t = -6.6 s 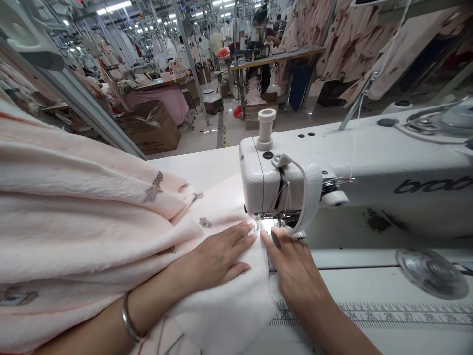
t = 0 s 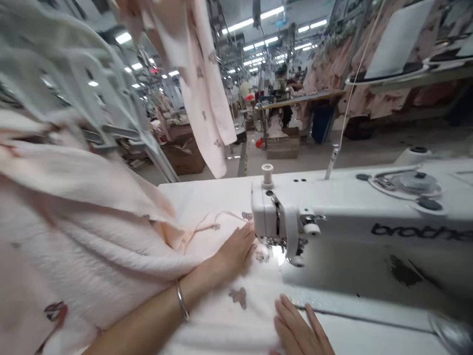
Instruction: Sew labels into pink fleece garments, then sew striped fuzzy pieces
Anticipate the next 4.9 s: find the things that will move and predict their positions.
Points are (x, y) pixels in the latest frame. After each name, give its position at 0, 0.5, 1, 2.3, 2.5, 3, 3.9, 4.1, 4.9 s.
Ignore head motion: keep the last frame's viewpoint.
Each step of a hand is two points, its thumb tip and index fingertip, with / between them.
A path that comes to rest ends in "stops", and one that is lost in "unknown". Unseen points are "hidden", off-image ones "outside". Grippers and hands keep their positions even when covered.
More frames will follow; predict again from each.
pink fleece garment: (155, 251) (166, 285) (166, 285) (166, 268) (170, 262) (175, 265) (169, 267) (168, 267) (172, 262)
small white label: hidden (155, 146) (271, 325) (274, 271) (275, 273) (274, 272) (272, 273) (275, 275) (273, 265)
left hand: (255, 242)/(262, 236) (167, 146)/(163, 139) (260, 329)/outside (268, 265)/(265, 271) (269, 266)/(265, 271) (267, 268)/(265, 273) (261, 276)/(266, 265) (267, 312)/(275, 283) (261, 307)/(271, 277)

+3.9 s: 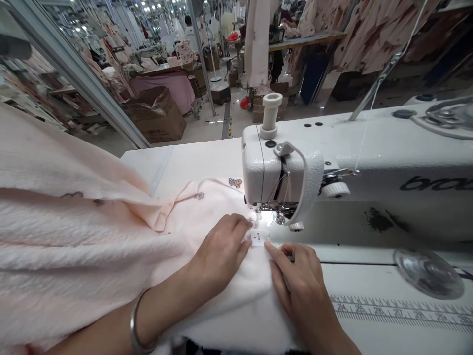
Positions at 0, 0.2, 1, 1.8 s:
pink fleece garment: (140, 247) (139, 248) (144, 241) (146, 232)
small white label: (259, 238) (263, 239) (261, 229) (255, 220)
left hand: (249, 242)/(254, 230) (255, 274)/(263, 246) (249, 269)/(259, 241) (246, 252)/(257, 230)
right hand: (278, 263)/(268, 244) (279, 263)/(269, 244) (291, 252)/(266, 234) (291, 248)/(261, 226)

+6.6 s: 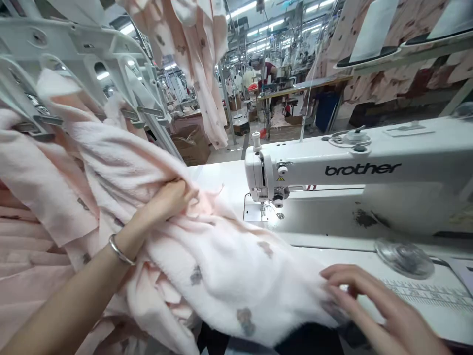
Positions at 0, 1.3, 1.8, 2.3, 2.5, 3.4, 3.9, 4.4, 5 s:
pink bear-print fleece garment: (192, 242) (169, 210) (184, 207) (184, 207) (184, 207) (185, 212) stops
small white label: hidden hidden (171, 125) (249, 220) (250, 226) (262, 218) (264, 221) stops
left hand: (199, 184)/(193, 184) (254, 214)/(254, 208) (174, 128)/(168, 126) (242, 221)/(239, 224) (249, 229)/(245, 232) (260, 215)/(256, 220) (263, 219)/(257, 223) (263, 220)/(259, 225) (254, 247)/(264, 226)
right hand: (326, 293)/(322, 293) (266, 263)/(257, 261) unknown

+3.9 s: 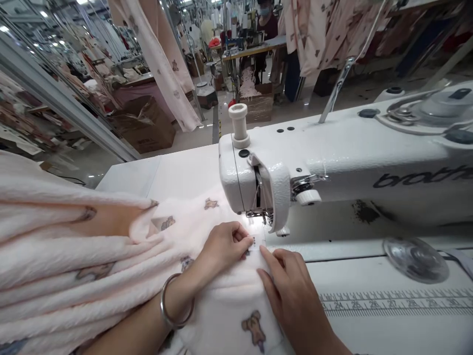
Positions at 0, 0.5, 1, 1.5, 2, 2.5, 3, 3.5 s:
pink bear-print fleece garment: (133, 256) (132, 259) (127, 260) (126, 255) (127, 256) (126, 259) (130, 252) (130, 247)
small white label: (256, 242) (256, 242) (258, 241) (259, 240) (251, 228) (245, 226) (246, 225) (247, 221)
left hand: (253, 239)/(246, 246) (252, 238)/(249, 245) (247, 287)/(256, 250) (245, 285)/(256, 251) (239, 271)/(248, 240) (240, 267)/(248, 235) (239, 261)/(247, 235) (240, 249)/(246, 223)
right hand: (266, 269)/(262, 247) (264, 268)/(261, 247) (265, 269)/(262, 249) (278, 257)/(267, 240) unknown

